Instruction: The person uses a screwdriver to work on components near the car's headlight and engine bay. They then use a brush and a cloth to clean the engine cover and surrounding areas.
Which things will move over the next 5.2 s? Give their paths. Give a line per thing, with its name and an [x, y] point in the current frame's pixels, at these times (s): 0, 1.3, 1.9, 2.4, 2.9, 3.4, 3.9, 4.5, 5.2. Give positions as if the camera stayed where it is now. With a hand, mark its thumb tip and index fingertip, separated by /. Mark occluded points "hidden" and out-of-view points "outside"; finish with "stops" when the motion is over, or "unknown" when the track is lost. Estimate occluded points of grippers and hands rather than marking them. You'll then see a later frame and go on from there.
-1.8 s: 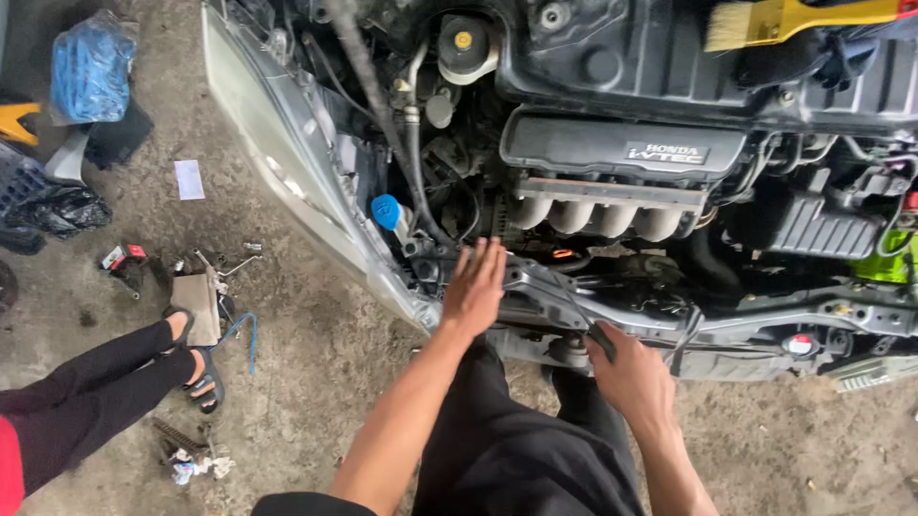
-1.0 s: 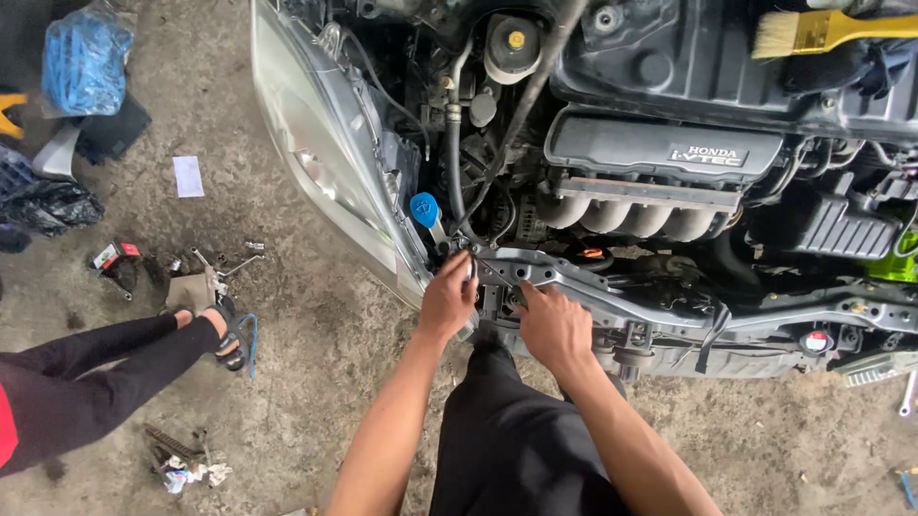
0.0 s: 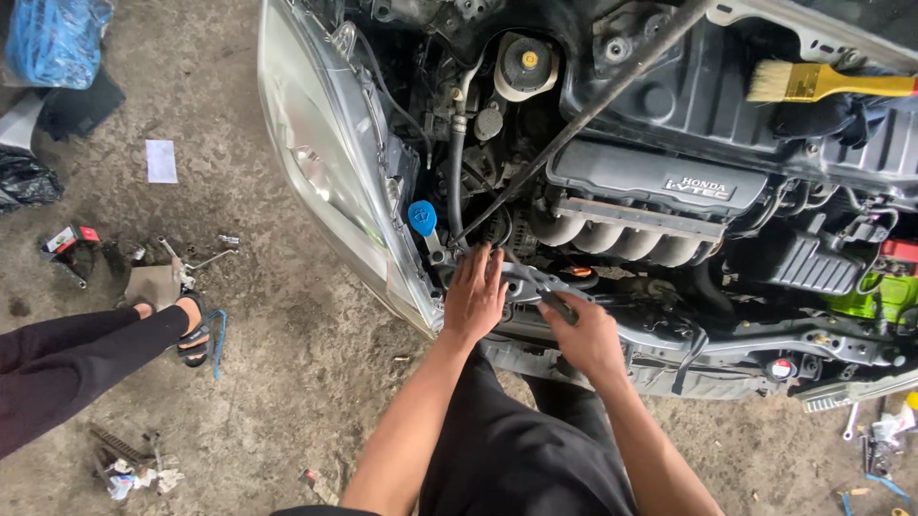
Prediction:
black-handled screwdriver: [546, 295] [511, 140] [497, 120] [483, 94] [483, 96] [470, 87] stops
left hand: [504, 284]/[501, 250] [504, 264]/[517, 242] [407, 111]/[405, 105] [396, 112]/[395, 113] [408, 117]/[396, 124] [399, 111]/[391, 115] [400, 115]/[392, 122] [395, 108]/[386, 118] [396, 111]/[393, 112]
right hand: [539, 312]/[549, 295] [515, 157]/[520, 139] [500, 143]/[507, 122] [489, 102]/[498, 85] [486, 113]/[497, 88] [475, 102]/[482, 89] [471, 98]/[481, 88] [472, 105]/[485, 95] [465, 100]/[476, 91]

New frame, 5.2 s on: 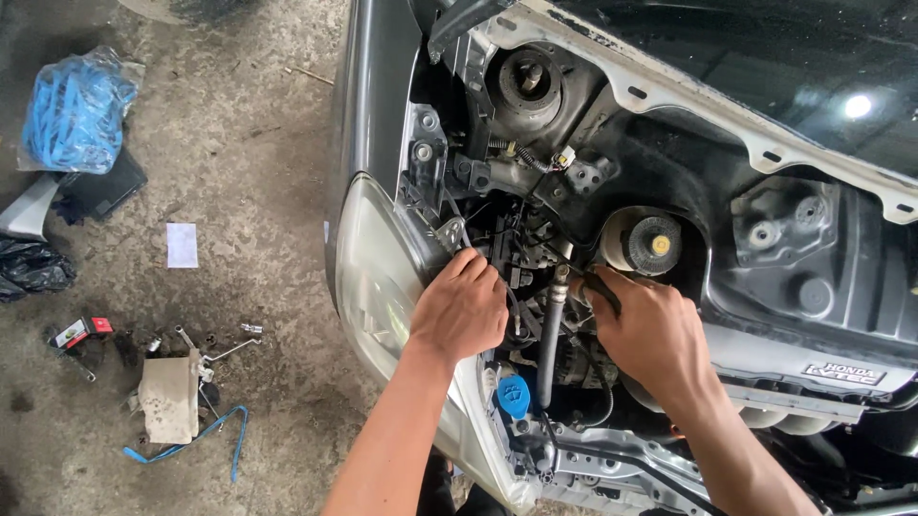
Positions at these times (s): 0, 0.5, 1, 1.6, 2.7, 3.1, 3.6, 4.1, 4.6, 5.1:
black-handled screwdriver: [587, 277] [627, 308] [571, 274] [581, 277] [540, 222] [566, 239] [546, 222] [535, 212] [552, 225] [555, 231]
right hand: [591, 297]/[592, 272] [641, 335]/[648, 307] [580, 301]/[580, 267] [594, 310]/[587, 274] [576, 251]/[573, 261] [577, 279]/[582, 266] [553, 245]/[563, 261] [553, 248]/[561, 255] [571, 258]/[560, 246] [569, 259]/[562, 233]

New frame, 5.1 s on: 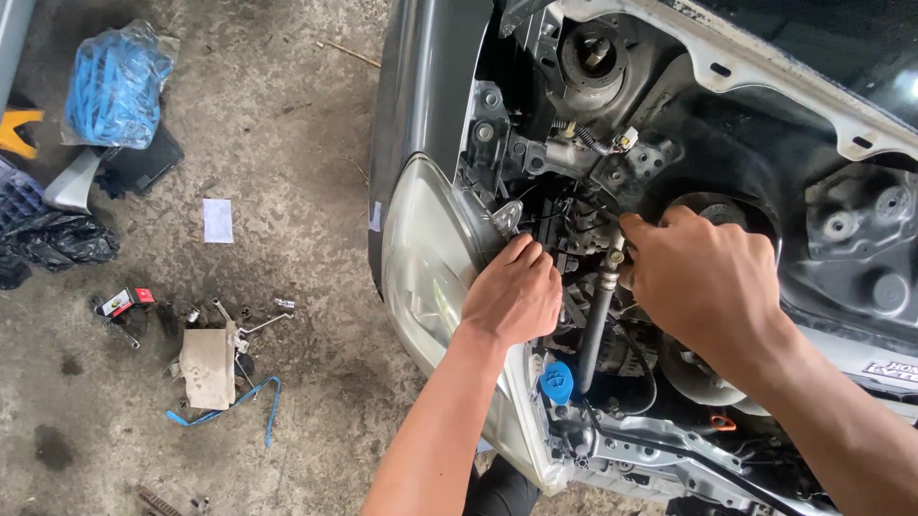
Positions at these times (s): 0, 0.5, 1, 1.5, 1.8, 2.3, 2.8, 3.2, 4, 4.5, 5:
black-handled screwdriver: [620, 218] [634, 231] [626, 232] [598, 212] [602, 227] [609, 250] [599, 253] [610, 262] [599, 240] [664, 292] [606, 289]
right hand: [635, 248]/[625, 221] [651, 252]/[648, 229] [634, 273]/[616, 239] [599, 249]/[605, 224] [601, 249]/[608, 225] [618, 280]/[610, 256] [602, 278]/[603, 246] [622, 290]/[614, 252] [621, 274]/[601, 245] [678, 312]/[666, 275] [624, 321]/[612, 301]

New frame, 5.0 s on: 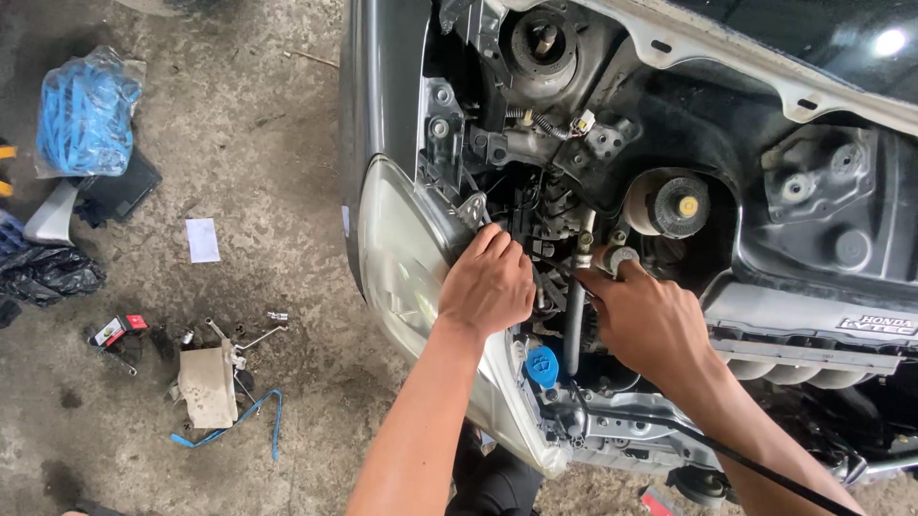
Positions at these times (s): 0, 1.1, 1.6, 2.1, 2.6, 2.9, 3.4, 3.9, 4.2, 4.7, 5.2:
black-handled screwdriver: [577, 275] [589, 262] [554, 246] [597, 246] [618, 264] [596, 255] [590, 256] [594, 258] [624, 269] [734, 337] [701, 330]
left hand: [525, 278]/[512, 270] [522, 270]/[504, 281] [524, 276]/[508, 279] [522, 277]/[510, 280] [523, 273]/[506, 279] [520, 275]/[507, 278] [525, 281]/[507, 291] [524, 276]/[506, 284] [527, 279]/[504, 284] stops
right hand: [596, 305]/[584, 286] [599, 292]/[594, 253] [560, 274]/[554, 245] [610, 271]/[601, 237] [631, 287]/[632, 258] [618, 290]/[600, 268] [631, 267]/[580, 248] [618, 282]/[593, 249] [646, 293]/[628, 258] [757, 368]/[763, 348] [708, 362]/[722, 328]

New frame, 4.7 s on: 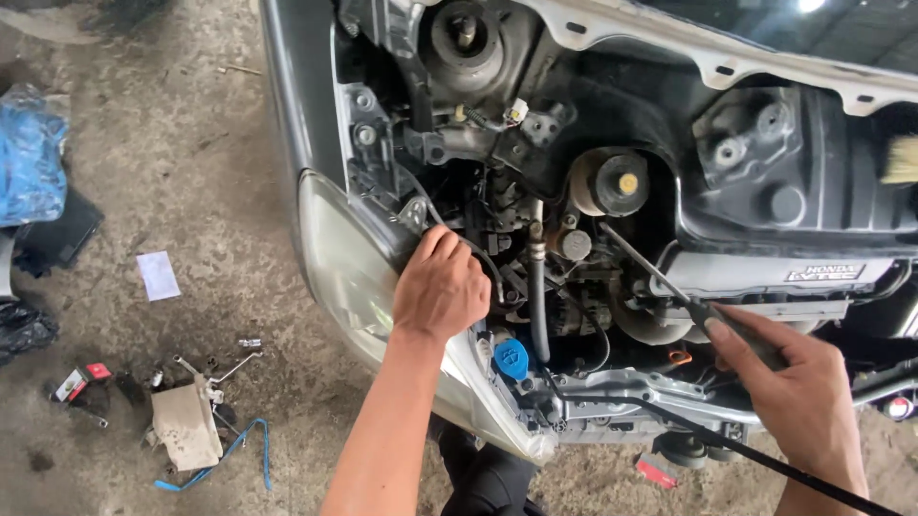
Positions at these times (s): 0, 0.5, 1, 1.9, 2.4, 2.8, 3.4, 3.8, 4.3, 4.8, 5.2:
black-handled screwdriver: [690, 304] [661, 300] [649, 300] [626, 324] [555, 204] [503, 174] [500, 189] [471, 171] [475, 172] [452, 164] [487, 179]
left hand: [479, 265]/[460, 282] [474, 264]/[457, 280] [471, 266]/[462, 269] [477, 262]/[462, 279] [479, 263]/[459, 288] [478, 268]/[465, 266] stops
right hand: [714, 332]/[718, 311] [671, 331]/[681, 295] [662, 311]/[658, 311] [645, 345]/[646, 321] [578, 232]/[573, 191] [524, 199]/[516, 165] [523, 217]/[515, 190] [483, 209]/[481, 168] [507, 193]/[500, 175] [459, 196]/[469, 163] [514, 208]/[507, 174]

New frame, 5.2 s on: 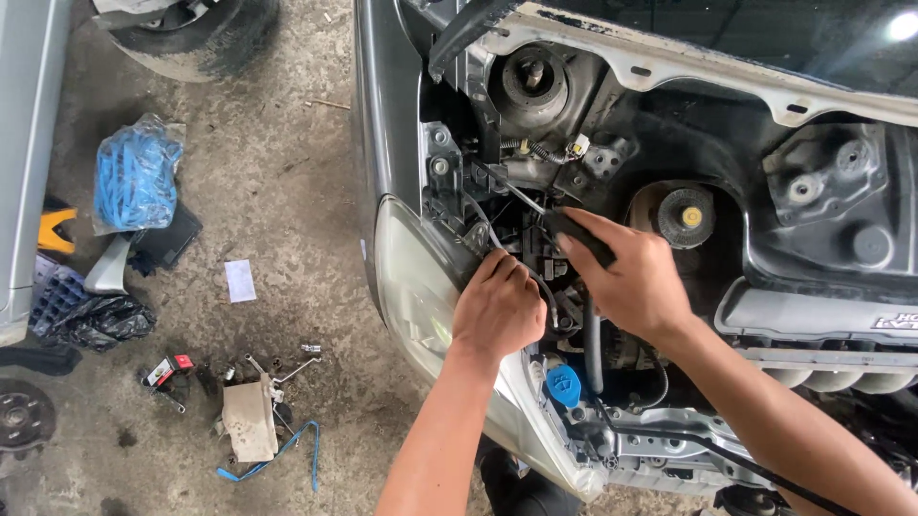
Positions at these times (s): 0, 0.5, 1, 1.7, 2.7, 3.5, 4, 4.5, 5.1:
black-handled screwdriver: [546, 215] [551, 242] [597, 260] [656, 345] [657, 329] [645, 325] stops
right hand: [571, 243]/[565, 210] [567, 256]/[556, 231] [615, 280]/[611, 252] [675, 369]/[676, 342] [661, 350]/[664, 333] [647, 344]/[654, 328] [659, 337]/[658, 332] [647, 338]/[655, 328] [649, 347]/[655, 326]

